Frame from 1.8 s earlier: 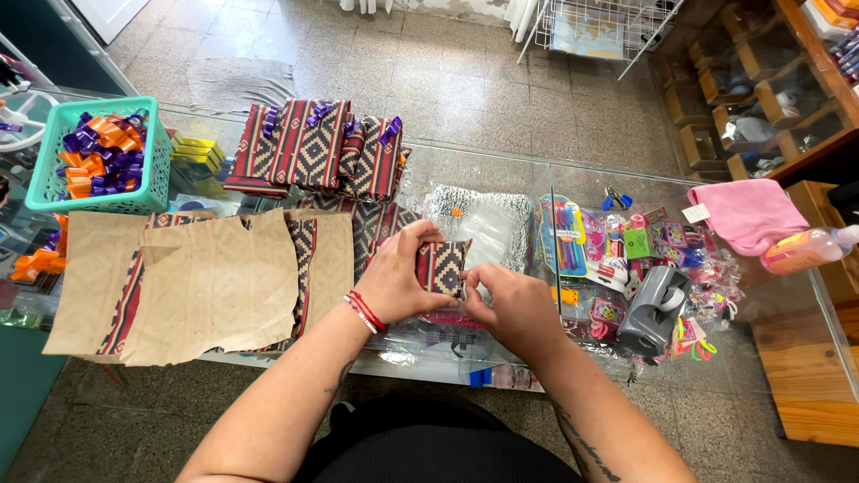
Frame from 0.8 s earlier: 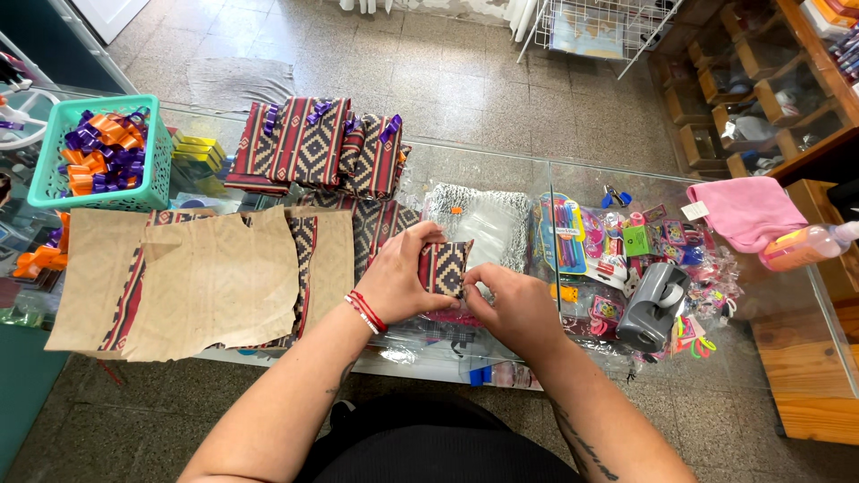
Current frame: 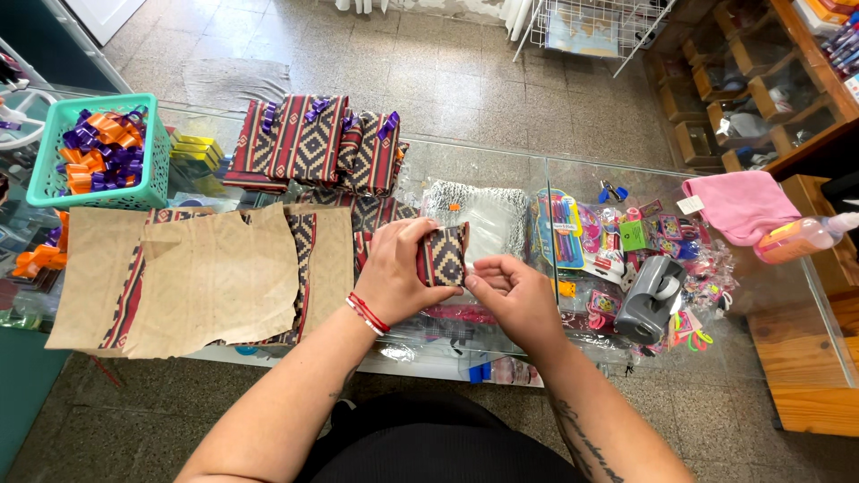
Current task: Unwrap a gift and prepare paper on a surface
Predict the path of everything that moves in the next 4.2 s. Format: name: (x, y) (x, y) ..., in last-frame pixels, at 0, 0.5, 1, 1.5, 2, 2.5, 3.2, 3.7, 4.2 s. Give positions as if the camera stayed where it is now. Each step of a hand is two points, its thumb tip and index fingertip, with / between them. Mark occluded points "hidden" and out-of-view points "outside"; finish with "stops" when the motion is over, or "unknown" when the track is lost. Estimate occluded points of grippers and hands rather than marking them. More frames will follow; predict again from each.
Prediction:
patterned wrapping paper sheet with brown back: (439, 256) (428, 246) (421, 257) (405, 262) stops
strip of clear tape: hidden (470, 267) (494, 268) (474, 255) (471, 252) (481, 247) (517, 266) (709, 261) (716, 265)
left hand: (451, 289)/(433, 223) (446, 271)/(416, 214) (454, 291)/(449, 226) (471, 252)/(474, 254) (470, 253)/(471, 259) (483, 248)/(481, 260) (511, 263)/(511, 278) (510, 263)/(511, 272) (450, 242)/(455, 240)
right hand: (468, 282)/(476, 267) (486, 269)/(481, 274) (500, 257)/(498, 258) (479, 258)/(473, 248) (474, 255)/(471, 249) (481, 248)/(483, 246) (517, 265)/(519, 265) (709, 262)/(695, 281) (714, 263)/(712, 266)

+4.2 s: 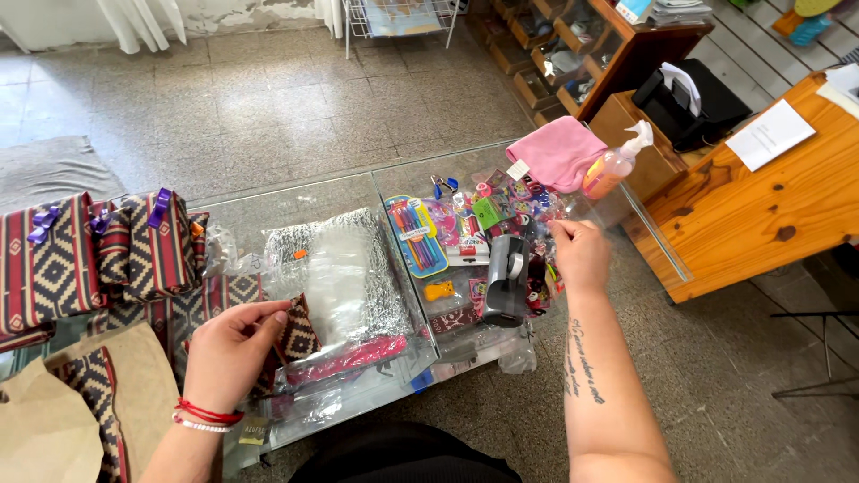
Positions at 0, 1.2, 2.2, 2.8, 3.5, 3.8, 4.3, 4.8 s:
patterned wrapping paper sheet with brown back: (279, 342) (263, 340) (283, 344) (285, 351) outside outside outside outside
small red and white product box: hidden hidden (252, 314) (274, 312) (284, 297) (283, 296) (369, 331) (634, 367)
left hand: (280, 317)/(289, 310) (258, 374)/(252, 322) (253, 396)/(227, 346) (228, 397)/(205, 362) outside outside (341, 330)/(340, 304) (409, 331)/(410, 308)
right hand: (551, 223)/(551, 225) (540, 214)/(541, 210) (318, 357)/(274, 305) (300, 347)/(308, 302) (304, 333)/(316, 282) (309, 337)/(318, 281) (388, 371)/(413, 326) (631, 396)/(654, 396)

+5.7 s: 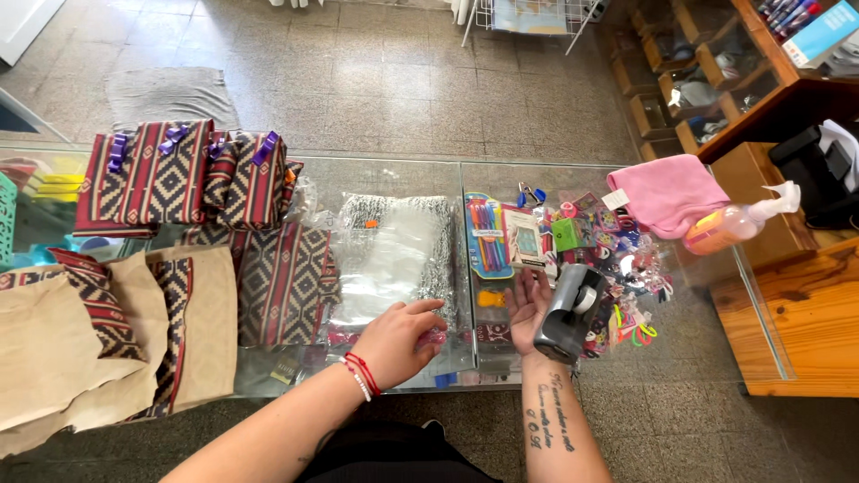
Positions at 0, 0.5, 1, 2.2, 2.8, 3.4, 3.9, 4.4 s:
gift wrapped in red and black patterned paper: (166, 172) (166, 172) (169, 169) (373, 305) (358, 302) (366, 302) (360, 302) (358, 301)
purple ribbon bow: (173, 138) (173, 138) (173, 138) (409, 303) (368, 325) hidden hidden hidden
left hand: (434, 350)/(440, 333) (371, 292)/(383, 275) (223, 197)/(137, 153) (359, 365)/(359, 274) (348, 333)/(351, 317) outside (138, 269)/(146, 254) (329, 335)/(336, 279)
right hand: (535, 283)/(542, 270) (594, 330)/(587, 329) (513, 326)/(535, 308) (407, 318)/(409, 310) (370, 351)/(371, 319) (384, 339)/(367, 307) (393, 328)/(379, 287) (390, 340)/(388, 327)

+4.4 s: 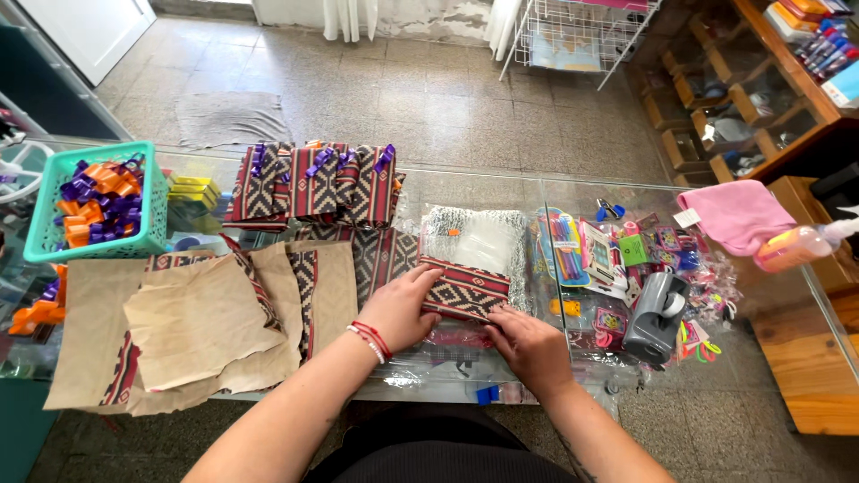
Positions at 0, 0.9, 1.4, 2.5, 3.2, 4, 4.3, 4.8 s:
gift wrapped in red and black patterned paper: (463, 291) (466, 310) (465, 306) (464, 308) (465, 308) (447, 304) (448, 303) (455, 310)
left hand: (435, 321)/(442, 272) (473, 323)/(471, 281) (472, 323)/(471, 279) (471, 323)/(470, 279) (472, 323)/(471, 279) (493, 311)/(488, 310) (491, 314)/(489, 313) (480, 292)/(479, 290)
right hand: (487, 330)/(487, 317) (508, 318)/(494, 299) (501, 313)/(505, 310) (503, 317)/(502, 317) (501, 318)/(499, 303) (498, 326)/(502, 300) (495, 326)/(496, 302) (493, 323)/(494, 298)

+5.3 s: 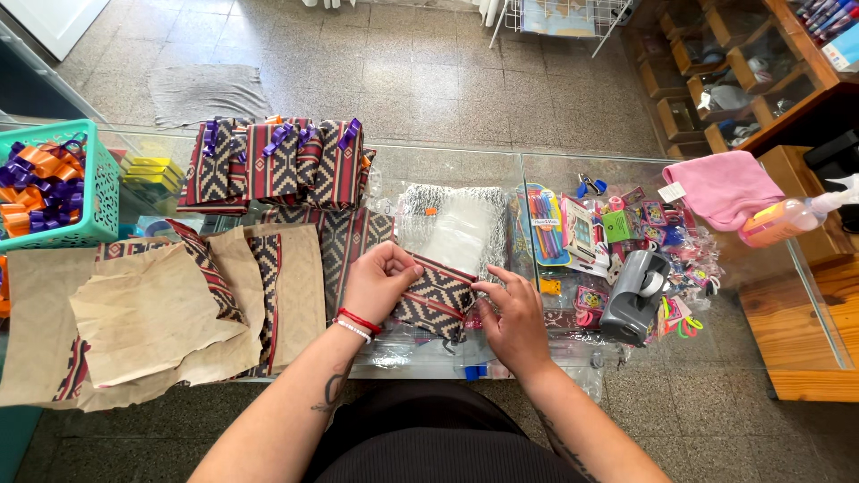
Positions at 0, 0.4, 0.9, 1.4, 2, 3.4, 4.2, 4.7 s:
gift wrapped in red and black patterned paper: (429, 295) (432, 295) (428, 293) (429, 286) (432, 271) (426, 264) (434, 262) (440, 260)
left hand: (419, 271)/(413, 266) (415, 277)/(421, 264) (405, 272)/(407, 265) (393, 293)/(381, 283) (423, 324)/(420, 308) (417, 314)/(422, 307) (393, 283)/(388, 249) (411, 281)/(413, 266)
right hand: (482, 301)/(473, 284) (482, 301)/(483, 292) (472, 300)/(479, 289) (471, 297)/(465, 290) (443, 300)/(443, 281) (433, 302)/(422, 280) (431, 308)/(420, 271) (432, 308)/(424, 266)

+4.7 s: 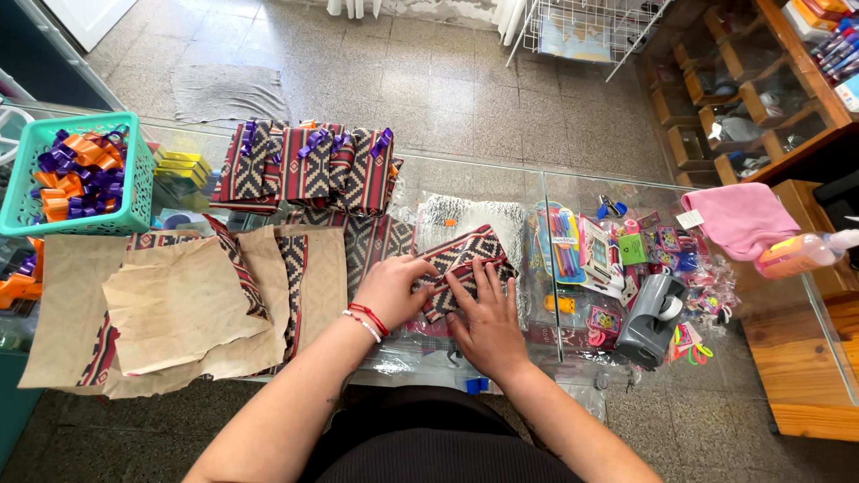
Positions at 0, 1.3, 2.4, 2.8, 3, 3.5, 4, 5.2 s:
left hand: (432, 289)/(434, 275) (436, 285)/(432, 284) (447, 284)/(459, 267) (454, 277)/(454, 264) (458, 274)/(461, 259) (413, 264)/(422, 250) (410, 290)/(419, 270) (415, 272)/(410, 275)
right hand: (450, 318)/(446, 276) (443, 287)/(445, 285) (454, 283)/(454, 279) (453, 284)/(460, 274) (455, 279)/(463, 271) (446, 283)/(446, 265) (430, 302)/(427, 280) (428, 300)/(430, 278)

